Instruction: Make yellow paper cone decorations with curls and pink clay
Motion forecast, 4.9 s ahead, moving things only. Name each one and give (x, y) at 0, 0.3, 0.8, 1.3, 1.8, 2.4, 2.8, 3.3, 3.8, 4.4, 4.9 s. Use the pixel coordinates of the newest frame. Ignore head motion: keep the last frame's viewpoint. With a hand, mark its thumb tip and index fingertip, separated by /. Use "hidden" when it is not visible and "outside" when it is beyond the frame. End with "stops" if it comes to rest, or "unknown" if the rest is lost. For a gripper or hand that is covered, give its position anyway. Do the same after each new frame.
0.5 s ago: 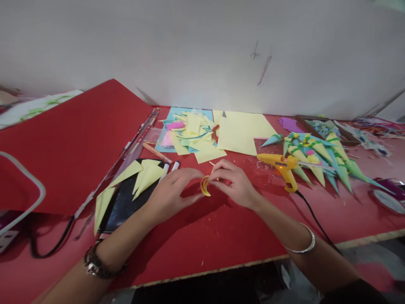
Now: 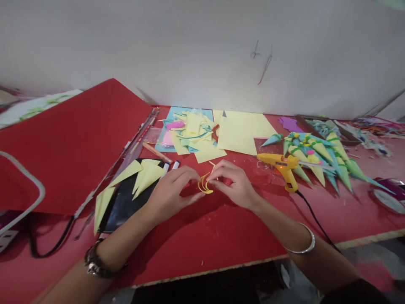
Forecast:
yellow paper curl cluster: (204, 185) (204, 184) (204, 187) (205, 181) (204, 181) (203, 176) (202, 174) (199, 173) (195, 169) (197, 173) (198, 173)
yellow hot glue gun: (282, 165) (282, 165) (282, 165) (282, 165) (282, 165) (282, 165) (282, 165) (277, 160) (273, 132) (241, 165) (239, 166)
left hand: (204, 189)/(199, 184) (204, 190)/(199, 182) (203, 194)/(202, 174) (203, 190)/(202, 183) (200, 187)/(199, 188) (196, 183)/(199, 183) (196, 183)/(197, 183) (194, 180)/(194, 181) (186, 176)/(189, 178) (185, 180)/(191, 185) (186, 182)/(191, 187)
right hand: (210, 182)/(208, 184) (211, 181)/(209, 182) (210, 183)/(207, 184) (213, 176)/(211, 179) (212, 178)/(210, 181) (216, 171)/(214, 172) (272, 177)/(281, 191) (281, 171)/(279, 168) (261, 149)/(267, 150) (236, 180)/(241, 177) (237, 181)/(240, 179)

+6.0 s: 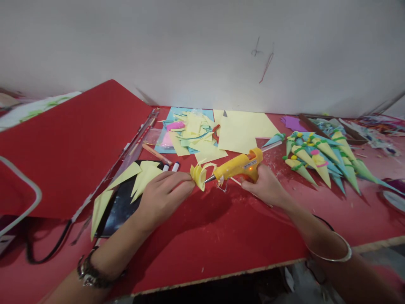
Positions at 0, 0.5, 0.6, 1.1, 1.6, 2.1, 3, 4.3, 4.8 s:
yellow paper curl cluster: (198, 176) (198, 176) (198, 176) (198, 176) (198, 176) (197, 174) (196, 171) (194, 168) (193, 168)
yellow hot glue gun: (241, 165) (242, 163) (242, 164) (242, 161) (242, 160) (255, 147) (274, 164) (266, 181) (289, 167)
right hand: (242, 180)/(241, 177) (242, 178)/(246, 178) (242, 178)/(247, 178) (243, 175)/(245, 175) (244, 174)/(248, 174) (251, 158)/(256, 157) (279, 174)/(284, 176) (281, 198)/(272, 184) (284, 180)/(287, 178)

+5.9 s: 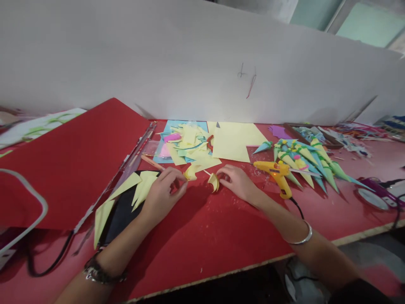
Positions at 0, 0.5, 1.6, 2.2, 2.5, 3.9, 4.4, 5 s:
yellow paper curl cluster: (190, 173) (193, 177) (200, 189) (201, 193) (203, 193) (205, 197) stops
yellow paper curl cluster: (214, 182) (211, 183) (209, 192) (209, 197) (209, 197) hidden hidden hidden
left hand: (184, 182)/(185, 185) (186, 184)/(186, 187) (191, 194)/(194, 196) (193, 195)/(194, 197) (194, 196)/(195, 199) (198, 199)/(201, 201) (199, 198)/(201, 201) (198, 197)/(200, 197)
right hand: (219, 179)/(215, 179) (215, 179)/(211, 180) (218, 187)/(220, 192) (215, 195)/(214, 198) (214, 195)/(210, 195) stops

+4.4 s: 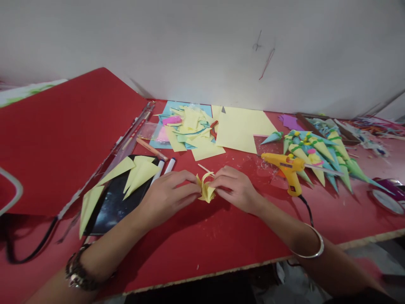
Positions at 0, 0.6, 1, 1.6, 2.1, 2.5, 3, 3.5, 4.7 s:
yellow paper curl cluster: (206, 190) (204, 191) (205, 191) (203, 191) (202, 193) (201, 194) (202, 193) (204, 186) (199, 185)
left hand: (197, 190)/(200, 193) (197, 189)/(199, 189) (201, 191)/(200, 191) (200, 191)/(200, 192) (200, 189)/(198, 193) (200, 189)/(198, 193) (199, 189)/(198, 193) (206, 205)/(206, 172) (196, 194)/(206, 171)
right hand: (213, 186)/(210, 192) (213, 188)/(210, 190) (213, 187)/(216, 193) (211, 188)/(209, 192) (209, 189)/(205, 191) (210, 189)/(204, 192) (211, 189)/(204, 191) (215, 186)/(214, 188) (214, 192)/(207, 183)

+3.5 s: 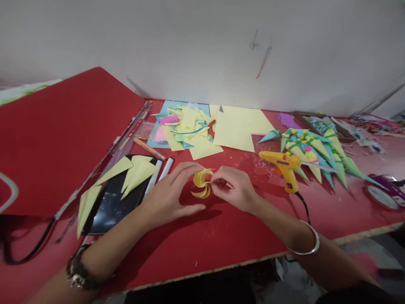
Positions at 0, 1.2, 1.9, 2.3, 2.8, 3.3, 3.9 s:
yellow paper curl cluster: (201, 184) (197, 183) (196, 191) (195, 195) (192, 198) (191, 199) (190, 202)
left hand: (203, 203)/(204, 171) (194, 192)/(204, 170) (193, 202)/(211, 181) (202, 204)/(205, 182) (200, 200)/(200, 195) (199, 203)/(197, 197) (198, 206)/(196, 200)
right hand: (212, 184)/(212, 187) (211, 191)/(204, 181) (203, 200)/(201, 189) (202, 205)/(201, 184) (201, 212)/(202, 191) stops

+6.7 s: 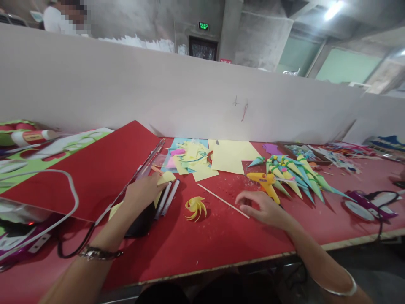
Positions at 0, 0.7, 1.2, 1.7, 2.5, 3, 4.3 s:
yellow hot glue gun: (265, 182) (265, 182) (265, 182) (263, 170) (228, 166) (224, 174) (218, 176)
yellow paper cone: hidden (188, 165) (181, 162) (183, 171) (185, 173) (188, 177) (190, 186)

